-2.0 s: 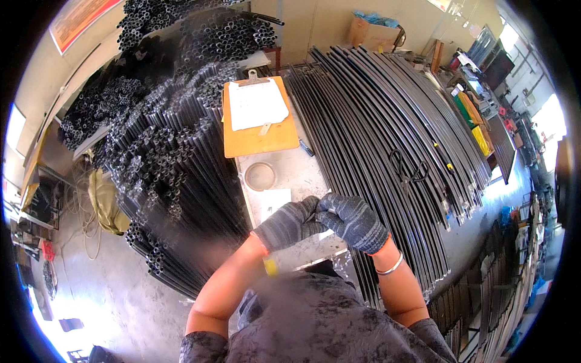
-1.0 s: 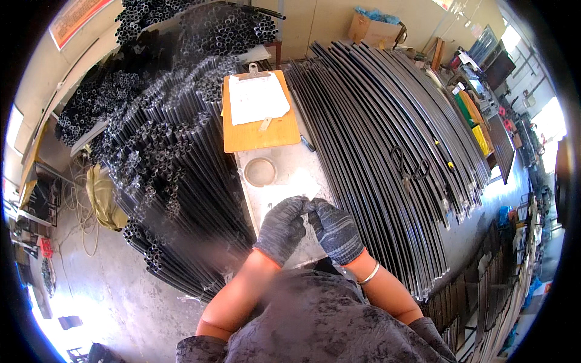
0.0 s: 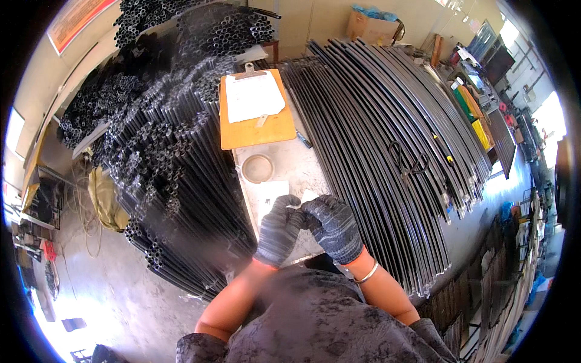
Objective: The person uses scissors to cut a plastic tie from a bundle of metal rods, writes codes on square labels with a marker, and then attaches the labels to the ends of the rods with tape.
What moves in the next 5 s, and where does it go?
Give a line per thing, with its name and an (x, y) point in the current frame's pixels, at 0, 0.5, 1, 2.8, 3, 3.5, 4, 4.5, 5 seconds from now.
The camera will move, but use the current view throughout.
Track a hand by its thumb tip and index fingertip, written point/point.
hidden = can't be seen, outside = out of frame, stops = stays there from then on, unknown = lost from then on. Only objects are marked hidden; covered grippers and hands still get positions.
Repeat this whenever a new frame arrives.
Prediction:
white square label with handwriting: (309, 196) (313, 212) (318, 229) (305, 230) (317, 229) (311, 246) (312, 261) (338, 243) (351, 220)
thin translucent plastic tie: hidden hidden hidden hidden hidden hidden (342, 245) (359, 226) (366, 207)
left hand: (300, 214)/(300, 205) (308, 218)/(304, 207) (312, 221)/(312, 216) (258, 196)/(255, 190) (231, 201)/(228, 195) (310, 222)/(319, 224) (315, 242)/(321, 238) (323, 220)/(335, 221) (331, 208)/(334, 205)
right hand: (309, 220)/(307, 209) (318, 218)/(313, 210) (321, 215)/(321, 210) (318, 229)/(319, 222) (332, 221)/(331, 221) (331, 232)/(332, 224) (312, 269)/(305, 249) (360, 219)/(359, 209) (369, 206)/(377, 193)

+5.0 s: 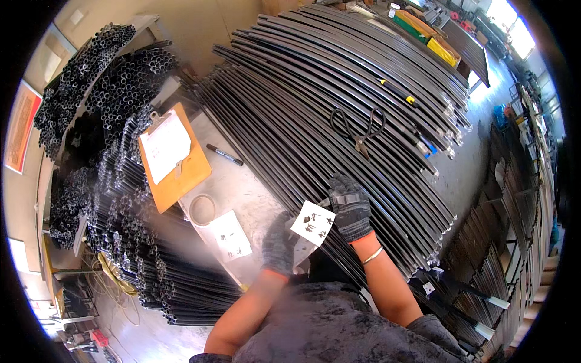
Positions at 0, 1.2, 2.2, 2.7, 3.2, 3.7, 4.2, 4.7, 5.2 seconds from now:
white square label with handwriting: (312, 223) (312, 209) (313, 221) (321, 215) (327, 211) (337, 217) hidden hidden hidden
bundle of black metal rods: (272, 177) (276, 170) (280, 172) (284, 166) (284, 168) (287, 176) (264, 168) (263, 173) (264, 181)
thin translucent plastic tie: (325, 202) (312, 187) (322, 205) hidden hidden hidden (338, 193) (314, 194) (313, 207)
left hand: (285, 219)/(290, 213) (302, 212)/(308, 206) (311, 204)/(328, 201) (314, 205)/(326, 197) (313, 213)/(320, 206) (323, 221)/(333, 215) (300, 195)/(296, 176) (317, 213)/(319, 196) (300, 202)/(308, 193)
right hand: (329, 199)/(332, 182) (323, 193)/(328, 187) (329, 194)/(329, 174) (329, 190)/(334, 189) (333, 186)/(325, 187) (326, 216)/(312, 220) (328, 212)/(328, 208) (312, 218)/(311, 206) (328, 217)/(325, 209)

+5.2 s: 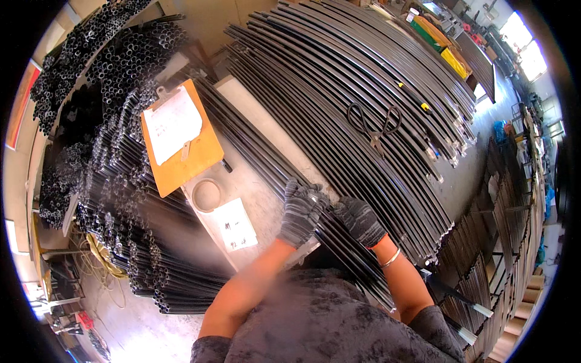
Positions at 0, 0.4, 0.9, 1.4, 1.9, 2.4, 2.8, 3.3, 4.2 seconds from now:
bundle of black metal rods: (277, 171) (279, 187) (283, 189) (283, 184) (290, 182) (289, 187) (294, 187) stops
thin translucent plastic tie: (325, 201) (313, 218) (312, 207) (311, 198) (323, 207) (320, 209) (321, 211) (321, 216) (329, 209)
left hand: (314, 196)/(321, 187) (289, 210)/(295, 209) (310, 225)/(315, 215) (310, 215)/(309, 209) (316, 204)/(318, 203) (320, 213)/(319, 213) (308, 205)/(314, 211) (297, 211)/(297, 219) (308, 204)/(311, 211)
right hand: (338, 213)/(336, 204) (328, 214)/(328, 210) (310, 223)/(307, 216) (314, 198)/(316, 190) (345, 269)/(355, 230) (329, 220)/(327, 215) (340, 207)/(332, 211) (346, 206)/(340, 202) (349, 196)/(345, 201)

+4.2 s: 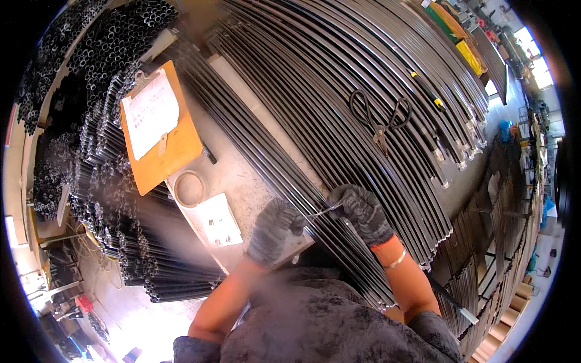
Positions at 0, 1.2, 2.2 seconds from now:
thin translucent plastic tie: (320, 213) (318, 198) (316, 195)
left hand: (295, 208)/(298, 214) (316, 215)/(315, 211) (321, 222)/(318, 206)
right hand: (343, 199)/(339, 204) (333, 200)/(335, 183) (318, 221)/(323, 211)

